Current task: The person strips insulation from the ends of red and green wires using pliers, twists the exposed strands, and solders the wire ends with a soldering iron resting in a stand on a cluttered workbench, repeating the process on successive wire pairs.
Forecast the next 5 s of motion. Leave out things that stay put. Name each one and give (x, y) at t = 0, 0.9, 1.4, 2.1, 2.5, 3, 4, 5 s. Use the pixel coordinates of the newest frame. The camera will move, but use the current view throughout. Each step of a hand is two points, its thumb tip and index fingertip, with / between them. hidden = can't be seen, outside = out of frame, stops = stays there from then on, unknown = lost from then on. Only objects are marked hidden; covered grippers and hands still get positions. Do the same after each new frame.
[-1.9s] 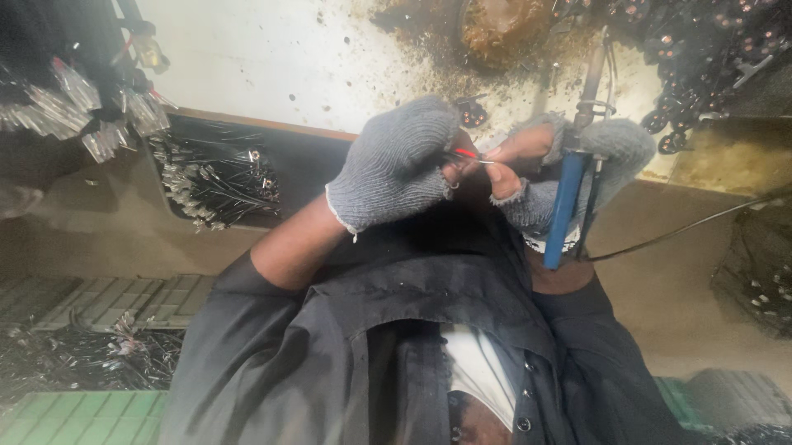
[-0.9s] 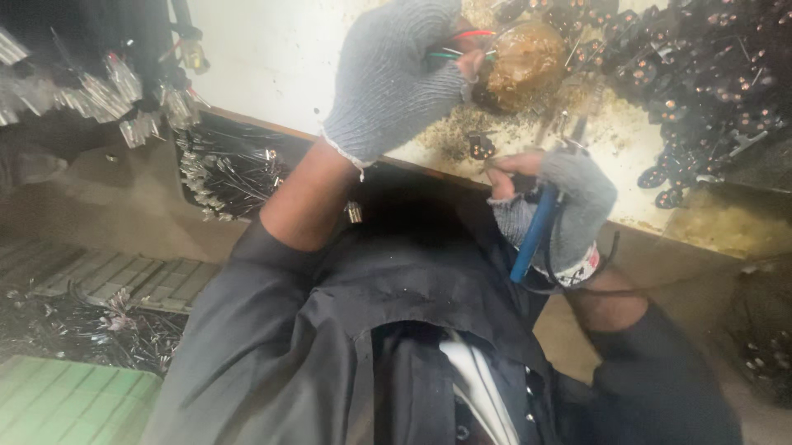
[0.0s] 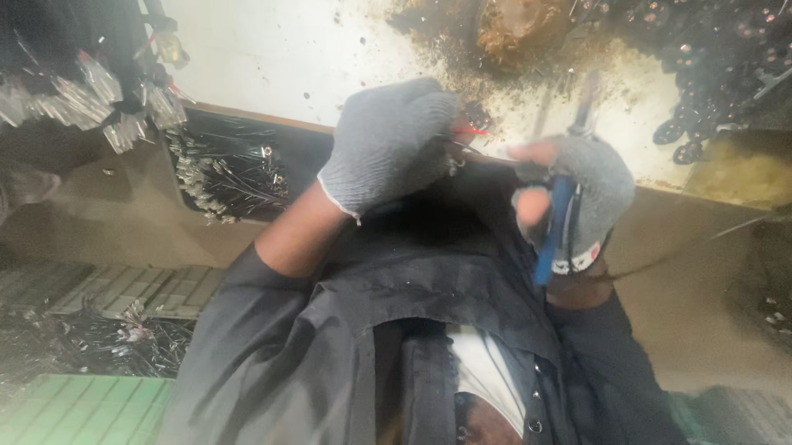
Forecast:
blue-handled soldering iron: (567, 183) (528, 205) (514, 206) (515, 208) (516, 207) (602, 170) (583, 132) (585, 156)
black cable with red and green wires: (460, 131) (470, 128) (474, 129) (475, 128) (473, 128) (472, 127) (471, 131) (477, 153)
left hand: (455, 138)/(444, 127) (459, 133)/(451, 125) (463, 136)/(448, 126) (460, 139)/(454, 122) (468, 131)/(448, 126) (467, 125)/(451, 123) (462, 143)/(460, 123) (473, 161)/(468, 151)
right hand: (514, 198)/(518, 154) (500, 193)/(512, 177) (493, 198)/(499, 193) (498, 195)/(506, 185) (497, 195)/(504, 187) (517, 173)/(519, 163) (495, 132)/(502, 127) (503, 148)/(516, 148)

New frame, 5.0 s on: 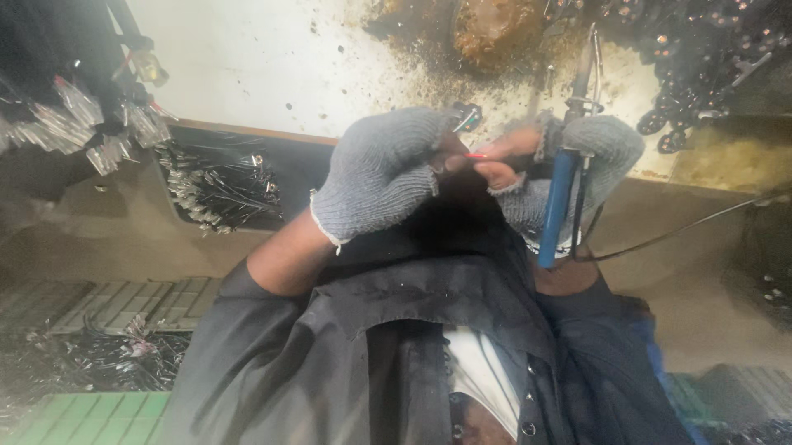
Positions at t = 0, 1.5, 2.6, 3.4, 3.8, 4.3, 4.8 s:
blue-handled soldering iron: (569, 151) (608, 136) (601, 131) (584, 159) (553, 160) (514, 152) (512, 154)
black cable with red and green wires: (463, 153) (413, 30) (416, 17) (447, 183) (455, 172) (450, 131) (452, 129)
small round black connector: (467, 116) hidden outside (484, 147) (478, 148) (457, 118) (457, 115)
left hand: (459, 162)/(453, 153) (446, 39)/(431, 48) (452, 23)/(438, 18) (467, 212)/(454, 200) (460, 211)/(471, 187) (450, 140)/(441, 139) (465, 143)/(449, 133)
right hand: (488, 147)/(501, 146) (511, 122)/(522, 125) (507, 135)/(518, 136) (474, 171)/(509, 128) (472, 159)/(486, 130) (467, 134)/(476, 110) (465, 131)/(472, 115)

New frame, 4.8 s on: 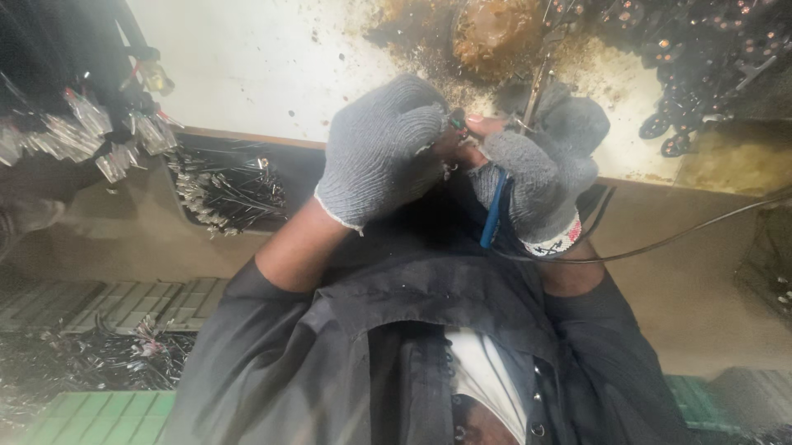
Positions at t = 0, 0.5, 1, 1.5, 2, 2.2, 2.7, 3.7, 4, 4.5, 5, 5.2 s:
blue-handled soldering iron: (514, 158) (511, 211) (501, 209) (510, 208) (503, 214) (507, 211) (527, 207) (526, 149) (528, 144) (523, 144) (610, 141) (669, 98)
black cable with red and green wires: (453, 133) (454, 126) (450, 127) (451, 132) (453, 132) (453, 131) (453, 131) (453, 140) (453, 137) (408, 137) hidden hidden
left hand: (466, 148)/(450, 138) (445, 137)/(441, 131) (452, 146)/(444, 131) (452, 150)/(449, 126) (455, 150)/(446, 132) (454, 141)/(445, 130) (446, 144)/(453, 121) (444, 134)/(435, 133) (464, 146)/(447, 133) (399, 162)/(392, 137) (486, 22)/outside (462, 222)/(428, 173)
right hand: (466, 136)/(474, 120) (479, 203)/(489, 179) (481, 208)/(488, 190) (480, 208)/(486, 189) (486, 213)/(499, 209) (491, 207)/(498, 195) (496, 203)/(508, 183) (473, 141)/(474, 126) (473, 140)/(470, 123) (469, 140)/(470, 120) (522, 125)/(618, 98) (560, 78)/(625, 78)

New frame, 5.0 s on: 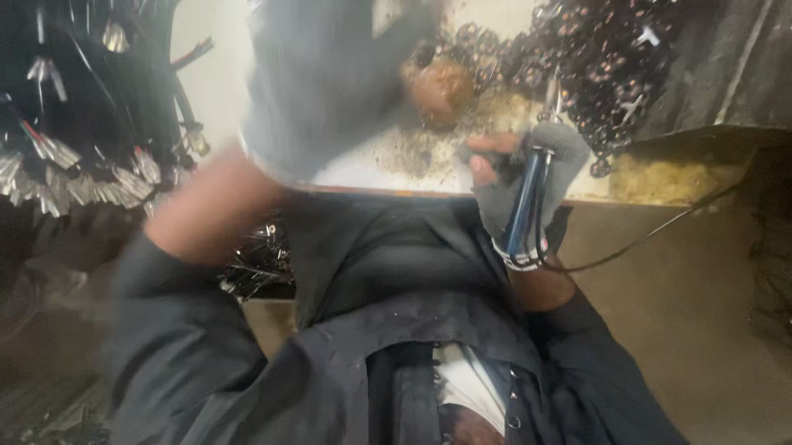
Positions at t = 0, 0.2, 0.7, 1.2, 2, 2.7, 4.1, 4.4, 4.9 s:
blue-handled soldering iron: (540, 161) (577, 130) (580, 97) (513, 186) (524, 176) (487, 168) (518, 192) (563, 165) (560, 160)
small round black connector: hidden hidden hidden (444, 184) (432, 163) stops
black cable with green wire: hidden hidden hidden hidden hidden hidden (438, 209) (445, 187) hidden
left hand: (425, 78)/(412, 25) (436, 234)/(406, 199) (451, 217)/(424, 194) (443, 205)/(428, 195) (403, 163)/(405, 145) (223, 122)/(188, 102) (426, 218)/(429, 197) (398, 225)/(403, 206) unknown
right hand: (473, 157)/(538, 130) (498, 125)/(542, 118) (525, 87)/(569, 67) (468, 187)/(459, 188) (465, 188)/(476, 168) (433, 164)/(456, 162) (439, 199)/(455, 189) (490, 171)/(504, 164) (493, 155)/(504, 151)

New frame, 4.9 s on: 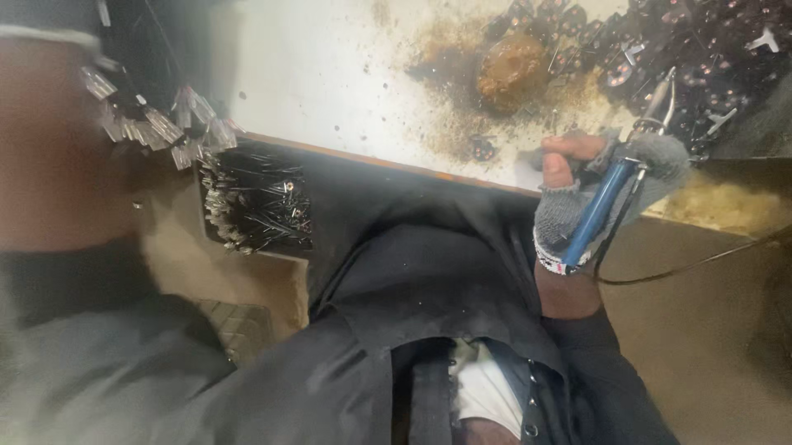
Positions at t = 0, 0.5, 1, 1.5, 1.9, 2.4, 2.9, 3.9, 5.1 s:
blue-handled soldering iron: (625, 167) (604, 173) (590, 196) (562, 192) (564, 190) (563, 218) (570, 175) (567, 179) (553, 190)
black cable with red and green wires: hidden hidden (470, 206) (487, 192) (465, 223) (453, 190) (466, 175) (466, 177) (448, 160)
right hand: (550, 150)/(563, 147) (534, 159)/(547, 154) (510, 181)/(515, 177) (481, 191)/(484, 189) (492, 195)/(496, 189) (488, 201)/(495, 198) (483, 183)/(502, 167) (488, 177)/(505, 175) (498, 195)/(509, 165)

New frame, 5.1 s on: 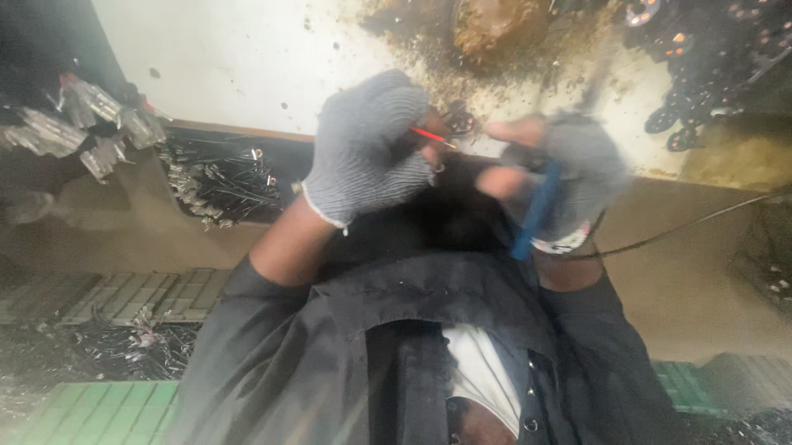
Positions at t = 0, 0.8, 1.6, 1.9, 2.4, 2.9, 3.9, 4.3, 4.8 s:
blue-handled soldering iron: (554, 167) (515, 207) (509, 204) (512, 209) (507, 212) (518, 194) (563, 146) (568, 154) (566, 162)
black cable with red and green wires: (428, 136) (451, 140) (453, 134) (456, 135) (457, 134) (457, 134) (458, 136) (456, 141) (455, 156)
left hand: (445, 142)/(432, 130) (441, 149)/(431, 135) (445, 144)/(434, 128) (449, 145)/(434, 131) (448, 140)/(435, 129) (449, 144)/(439, 127) (446, 138)/(433, 131) (456, 162)/(443, 123) (454, 166)/(447, 149)
right hand: (489, 179)/(501, 134) (490, 197)/(503, 178) (490, 192)/(498, 183) (494, 193)/(503, 190) (483, 189)/(496, 196) (488, 178)/(498, 162) (483, 151)/(494, 134) (479, 150)/(489, 143) (475, 161)/(487, 158)

